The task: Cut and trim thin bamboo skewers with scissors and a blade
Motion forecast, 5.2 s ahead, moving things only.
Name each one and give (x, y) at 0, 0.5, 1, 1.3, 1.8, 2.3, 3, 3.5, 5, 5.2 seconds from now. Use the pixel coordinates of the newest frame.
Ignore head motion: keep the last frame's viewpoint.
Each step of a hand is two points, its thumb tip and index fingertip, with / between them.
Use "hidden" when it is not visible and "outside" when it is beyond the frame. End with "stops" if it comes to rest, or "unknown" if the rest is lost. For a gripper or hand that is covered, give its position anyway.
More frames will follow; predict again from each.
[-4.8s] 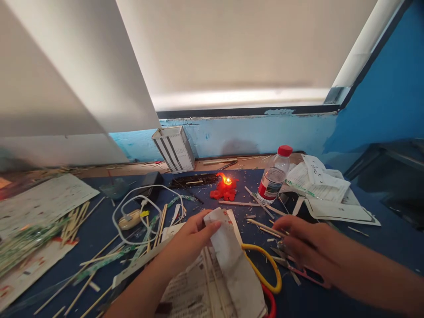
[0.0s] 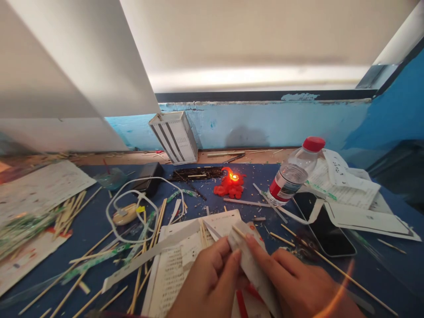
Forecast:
folded white paper: (253, 263) (252, 263) (247, 254) (245, 250) (249, 261) (248, 263) (239, 255) (241, 255) (250, 267) (246, 262)
thin bamboo skewer: (248, 240) (249, 242) (254, 249) (251, 246) (266, 240) (271, 239) (277, 238) (251, 261) (251, 241) (259, 238)
left hand: (246, 247)/(254, 235) (248, 246)/(255, 238) (238, 235)/(246, 224) (240, 233)/(247, 229) (235, 229)/(239, 221) (238, 233)/(244, 230) (219, 212)/(225, 214) (226, 219)/(229, 215) (244, 240)/(252, 234) (241, 236)/(245, 226)
right hand: (267, 281)/(246, 243) (273, 274)/(248, 241) (274, 278)/(250, 248) (267, 278)/(248, 245) (275, 249)/(250, 236) unknown

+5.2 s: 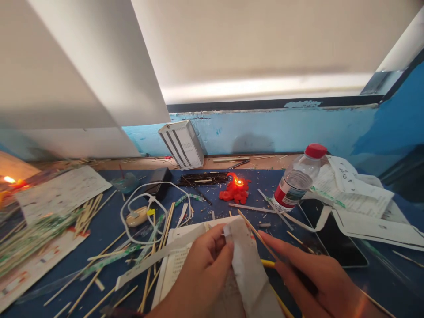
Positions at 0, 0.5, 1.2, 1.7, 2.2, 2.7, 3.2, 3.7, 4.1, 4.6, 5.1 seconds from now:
folded white paper: (250, 267) (256, 279) stops
thin bamboo skewer: (264, 242) (252, 261) (247, 236) (255, 218) (272, 228) (296, 243) (301, 259) (317, 267) (317, 271) (309, 265) (280, 232)
left hand: (245, 239)/(249, 230) (228, 221)/(227, 223) (213, 207)/(211, 205) (223, 214)/(222, 210) (255, 269)/(251, 261) (255, 295)/(256, 259) (258, 306)/(255, 253) (256, 309)/(255, 256) (257, 306)/(258, 255) (257, 314)/(257, 257) (259, 298)/(255, 254)
right hand: (273, 273)/(254, 239) (264, 283)/(240, 261) (271, 259)/(255, 240) (270, 244)/(263, 250) (268, 250)/(271, 253) (259, 261)/(263, 263) (266, 274)/(268, 285) (267, 280)/(269, 294) (266, 278)/(274, 294) (265, 278)/(274, 294) (267, 261)/(268, 271)

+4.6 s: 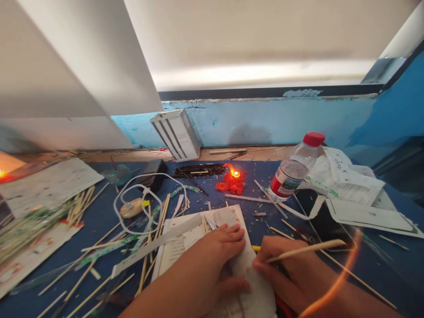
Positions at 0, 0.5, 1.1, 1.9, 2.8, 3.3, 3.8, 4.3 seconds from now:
thin bamboo skewer: (301, 251) (275, 221) (240, 238) (276, 226) (268, 209) (261, 207) (245, 199) (247, 198)
left hand: (250, 297)/(251, 245) (252, 282)/(250, 242) (234, 217)/(237, 231) (222, 219)/(218, 234) (233, 241)/(226, 255) (235, 241)/(227, 257) (235, 245)/(228, 260) (235, 245)/(228, 260)
right hand: (259, 264)/(267, 278) (261, 248)/(262, 258) (260, 271)/(257, 273) (281, 235)/(270, 228) (274, 216)/(260, 207) (268, 215)/(255, 203) (252, 205)/(241, 196) (253, 202)/(241, 196)

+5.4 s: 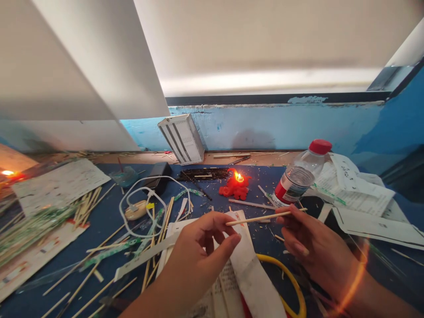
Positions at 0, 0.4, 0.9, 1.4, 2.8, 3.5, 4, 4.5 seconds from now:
thin bamboo skewer: (262, 218) (262, 219) (263, 219) (264, 219) (263, 220) (280, 241) (246, 270) (212, 300)
left hand: (239, 235)/(236, 232) (239, 235)/(237, 233) (224, 215)/(237, 228) (226, 213)/(234, 225) (235, 223)/(243, 233) (215, 204)/(209, 214) (212, 200)/(206, 216) (209, 216)/(207, 222)
right hand: (290, 206)/(279, 215) (287, 206)/(279, 216) (289, 206)/(281, 213) (290, 204)/(280, 212) (287, 207)/(278, 215) (289, 250)/(273, 237) unknown

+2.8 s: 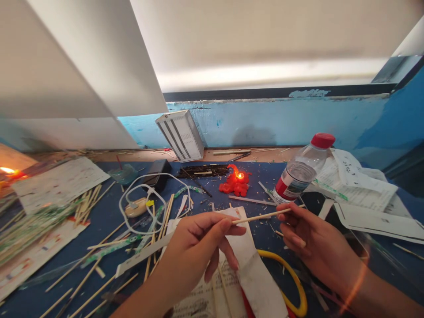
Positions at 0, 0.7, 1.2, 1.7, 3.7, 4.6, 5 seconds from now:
thin bamboo skewer: (264, 216) (281, 237) (247, 266) (213, 294) stops
thin bamboo skewer: hidden hidden hidden hidden (267, 207) (229, 276) (229, 276)
left hand: (234, 219)/(244, 229) (214, 200)/(209, 211) (211, 197)/(206, 212) (209, 212)/(207, 218) (217, 200)/(225, 223) (215, 222)/(211, 219) (225, 219)/(219, 232)
right hand: (287, 203)/(279, 211) (290, 246)/(273, 234) unknown

